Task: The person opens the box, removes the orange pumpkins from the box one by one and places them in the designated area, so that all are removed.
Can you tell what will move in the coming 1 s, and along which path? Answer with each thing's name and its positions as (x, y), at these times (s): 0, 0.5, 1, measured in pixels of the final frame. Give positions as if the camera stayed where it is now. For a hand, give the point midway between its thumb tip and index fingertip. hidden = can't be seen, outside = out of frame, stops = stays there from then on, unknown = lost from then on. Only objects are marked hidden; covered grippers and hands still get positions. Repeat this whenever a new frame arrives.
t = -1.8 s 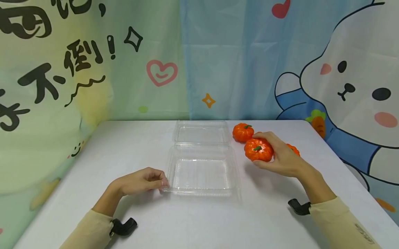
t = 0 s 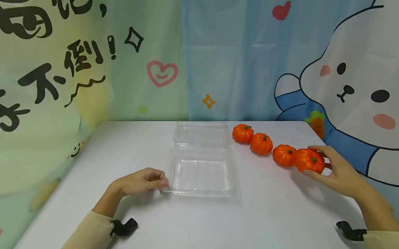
small orange pumpkin: (309, 161) (314, 164) (315, 169)
right hand: (307, 159) (313, 161) (314, 165)

